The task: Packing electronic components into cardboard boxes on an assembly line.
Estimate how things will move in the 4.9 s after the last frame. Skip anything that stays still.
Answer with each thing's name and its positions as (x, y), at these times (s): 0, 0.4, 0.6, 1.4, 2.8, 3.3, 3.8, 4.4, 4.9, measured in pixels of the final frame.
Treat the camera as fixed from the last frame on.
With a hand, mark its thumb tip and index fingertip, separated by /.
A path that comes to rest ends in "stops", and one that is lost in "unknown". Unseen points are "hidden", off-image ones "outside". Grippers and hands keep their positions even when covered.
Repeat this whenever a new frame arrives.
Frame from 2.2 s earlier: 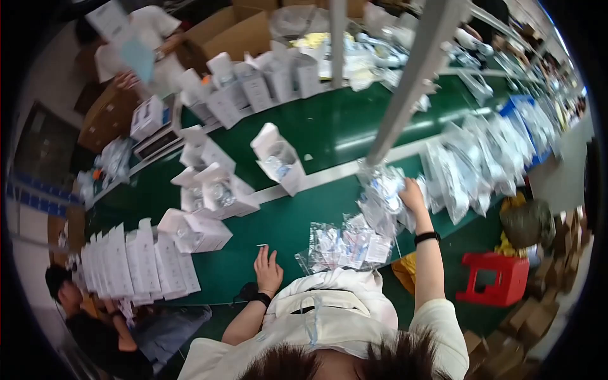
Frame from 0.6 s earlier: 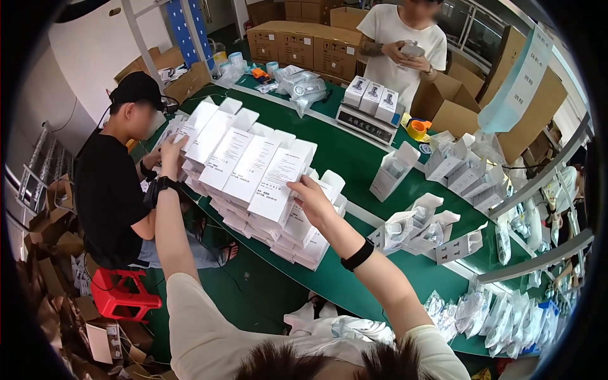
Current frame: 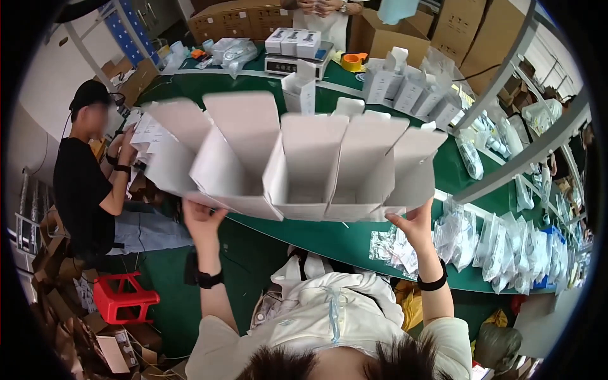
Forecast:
white cardboard box: (413, 171) (385, 191) (387, 195) (438, 209) (430, 190) (419, 193) (413, 198) stops
white cardboard box: (366, 166) (353, 190) (353, 192) (394, 189) stops
white cardboard box: (306, 166) (325, 192) (328, 195) stops
white cardboard box: (237, 157) (292, 191) (296, 198) (304, 196) stops
white cardboard box: (178, 150) (259, 190) (264, 197) (279, 193) stops
bubble-wrapped handheld fan: hidden hidden hidden hidden (487, 183) (455, 175) (421, 204) (422, 200) (419, 196)
small clear accessory bag: hidden hidden hidden hidden hidden hidden (389, 246) (393, 246) (418, 199)
left hand: (225, 209)/(195, 186) (276, 221)/(261, 208) (276, 227)/(260, 214) (423, 238)/(430, 204) (425, 216)/(416, 192) (424, 216)/(410, 195) (408, 217)/(405, 198) (409, 203)/(406, 199) (405, 199)/(403, 198)
right hand: (387, 215)/(408, 181) (383, 218)/(396, 183) (386, 220)/(402, 185) (471, 236)/(476, 227) (490, 175)/(505, 173) (447, 185)/(466, 175) (398, 248)/(397, 235) (407, 249)/(404, 235) (428, 219)/(421, 207)

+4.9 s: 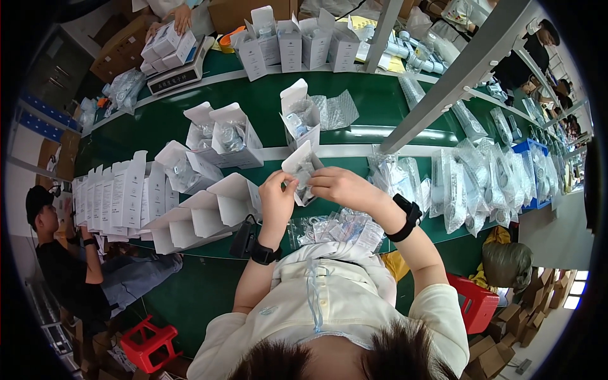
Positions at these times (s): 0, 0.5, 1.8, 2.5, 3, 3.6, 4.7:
white cardboard box: (302, 176) (280, 170) (280, 170) (283, 170) (289, 142) (344, 88) (237, 92)
white cardboard box: (237, 198) (237, 198) (237, 198) (237, 198) (237, 198) (237, 198) (282, 186)
white cardboard box: (300, 116) (300, 116) (300, 116) (294, 112) (312, 68) (193, 89) (193, 89)
bubble-wrapped handheld fan: (303, 178) (285, 168) (285, 168) (284, 177) (290, 145) (345, 83) (230, 86)
bubble-wrapped handheld fan: hidden hidden (457, 167) (340, 219) stops
left hand: (296, 181)/(292, 182) (286, 195)/(282, 187) (302, 193)/(301, 181) (275, 164)/(272, 154) (272, 142)/(272, 140) (264, 166)/(258, 145) (287, 223)/(260, 187)
right hand: (328, 197)/(309, 190) (448, 133)/(446, 126) (465, 166)/(461, 144) (308, 137)/(304, 116) (314, 90)/(320, 77) (338, 99)/(357, 80) (314, 218)/(310, 168)

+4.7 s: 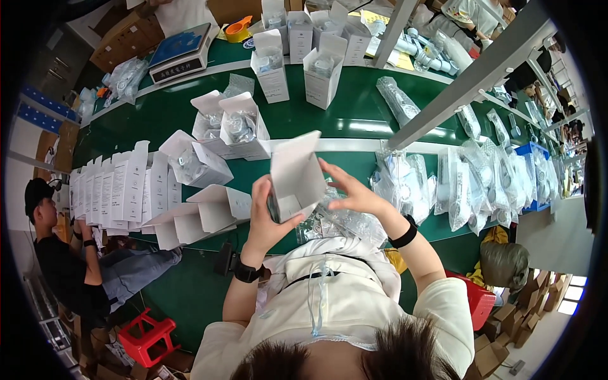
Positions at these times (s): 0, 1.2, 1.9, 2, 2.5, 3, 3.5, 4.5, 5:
white cardboard box: (296, 179) (306, 160) (306, 176) (303, 176) (300, 174) (307, 163) (365, 50) (318, 49) (318, 49)
white cardboard box: (220, 207) (220, 207) (220, 207) (220, 207) (220, 207) (220, 207) (231, 202) (300, 164) (309, 167)
bubble-wrapped handheld fan: (353, 220) (311, 166) (306, 177) (304, 178) (301, 180) (305, 171) (365, 51) (285, 48) (241, 53)
bubble-wrapped handheld fan: (399, 100) (399, 100) (399, 100) (399, 100) (399, 100) (399, 100) (399, 100) (340, 102) (348, 136)
small clear accessory bag: hidden hidden (318, 222) (322, 217) (302, 177) hidden hidden hidden hidden
left hand: (299, 216)/(273, 179) (326, 188)/(292, 176) (305, 187)/(300, 181) (301, 183)/(295, 179) (296, 178)/(291, 174) (241, 224)/(231, 213) (251, 221)/(247, 218) (313, 193)/(292, 165) (331, 178)/(305, 157)
right hand: (326, 213)/(322, 161) (320, 176)/(321, 160) (323, 225)/(320, 220) (331, 217)/(332, 214) (314, 194)/(311, 188) (317, 195)/(326, 149) (360, 72)/(391, 60) (346, 107)/(354, 77) (355, 137)/(386, 128)

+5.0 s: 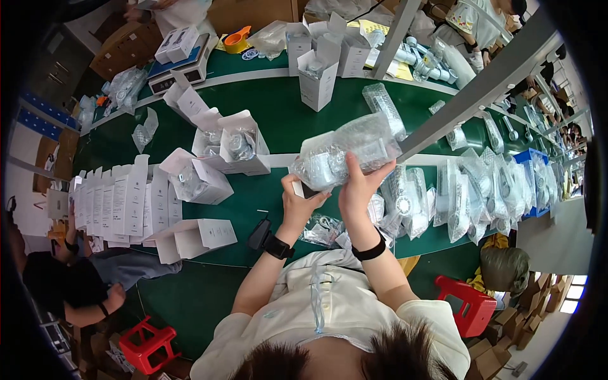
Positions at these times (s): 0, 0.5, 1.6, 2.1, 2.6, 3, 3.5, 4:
white cardboard box: (306, 184) (290, 183) (280, 184) (277, 186) (302, 148) (355, 70) (326, 63) (326, 63)
white cardboard box: (204, 237) (204, 237) (204, 237) (204, 237) (208, 241) (289, 198) (303, 195) (310, 169)
bubble-wrapped handheld fan: (344, 154) (292, 191) (276, 188) (269, 199) (294, 149) (352, 62) (323, 55) (323, 55)
bubble-wrapped handheld fan: (384, 109) (384, 109) (384, 109) (384, 109) (384, 109) (384, 109) (296, 109) (369, 134)
small clear accessory bag: (323, 230) (311, 230) (288, 192) (284, 188) hidden hidden hidden hidden
left hand: (327, 194)/(301, 174) (302, 202)/(276, 187) (277, 188)/(277, 184) (277, 188)/(273, 182) (218, 256)/(212, 254) (300, 219)/(297, 222) (304, 223)/(292, 194) (322, 195)/(299, 169)
right hand: (351, 154)/(382, 144) (318, 226)/(312, 214) (316, 199)/(296, 199) (305, 207)/(296, 193) (307, 175)/(317, 140) (351, 82)/(374, 69) (296, 119)/(303, 91) (373, 143)/(408, 132)

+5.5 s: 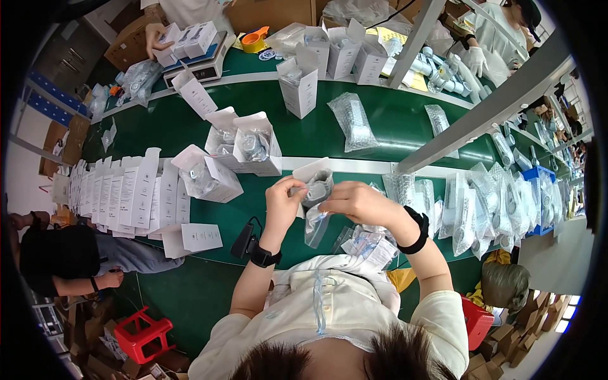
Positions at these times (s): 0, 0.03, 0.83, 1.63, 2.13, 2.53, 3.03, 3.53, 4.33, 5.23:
white cardboard box: (314, 185) (314, 185) (349, 141) (196, 76) stops
white cardboard box: (192, 238) (192, 238) (196, 241) (301, 204) (313, 179) (304, 191) (318, 195) (310, 196) (309, 200) (346, 78)
bubble-wrapped handheld fan: (317, 189) (317, 189) (360, 147) (346, 69) stops
bubble-wrapped handheld fan: (352, 122) (352, 122) (352, 122) (309, 120) (391, 142) (323, 145) (325, 197) (312, 199) (309, 205) (334, 68)
small clear accessory bag: hidden hidden hidden hidden hidden hidden hidden (371, 203) (312, 205) hidden
left hand: (304, 192)/(302, 186) (305, 192)/(303, 186) (199, 256)/(182, 246) (298, 220)/(273, 200) (322, 207)/(302, 181) (321, 199)/(287, 179) (327, 220)/(299, 197) (302, 201)/(296, 198) (300, 198)/(295, 192) (173, 244)/(131, 248)
right hand: (335, 212)/(326, 208) (335, 214)/(326, 210) (351, 176)/(388, 137) (307, 113)/(317, 91) (396, 147)/(422, 132) (326, 169)/(346, 143) (344, 203)/(342, 186) (374, 196)/(375, 186) (318, 235)/(309, 214) (371, 103)/(398, 91)

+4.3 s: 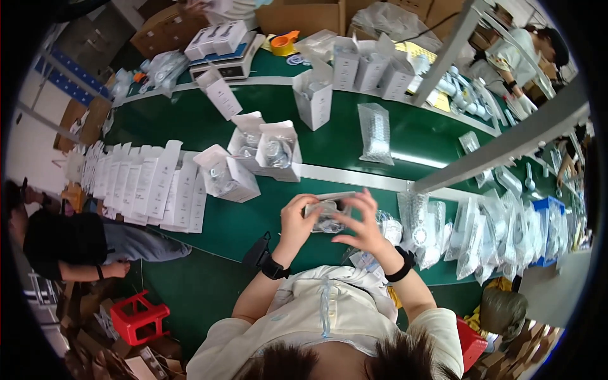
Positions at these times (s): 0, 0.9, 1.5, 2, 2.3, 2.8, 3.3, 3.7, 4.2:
white cardboard box: (329, 213) (377, 98) stops
white cardboard box: hidden (163, 218) (316, 195) (324, 203) (328, 189) (316, 194) (311, 194) stops
bubble-wrapped handheld fan: (329, 218) (368, 88) stops
bubble-wrapped handheld fan: (375, 133) (375, 133) (368, 193) (379, 213) (360, 193) (318, 196) (311, 197) (311, 194) (313, 188)
small clear accessory bag: hidden hidden hidden hidden hidden (386, 225) (384, 227) (383, 218) (314, 190)
left hand: (318, 208)/(314, 202) (187, 236)/(144, 236) (318, 223)/(283, 197) (322, 227)/(315, 201) (332, 227)/(319, 200) (318, 213)/(298, 191) (306, 209)/(305, 185) (302, 198)/(301, 188) (299, 194)/(301, 181)
right hand: (331, 246)/(326, 225) (397, 122)/(424, 113) (372, 196)/(385, 163) (384, 216)/(397, 189) (361, 196)/(393, 183) (326, 219)/(320, 200) (385, 217)/(390, 207) (383, 210)/(387, 205) (329, 200)/(334, 196)

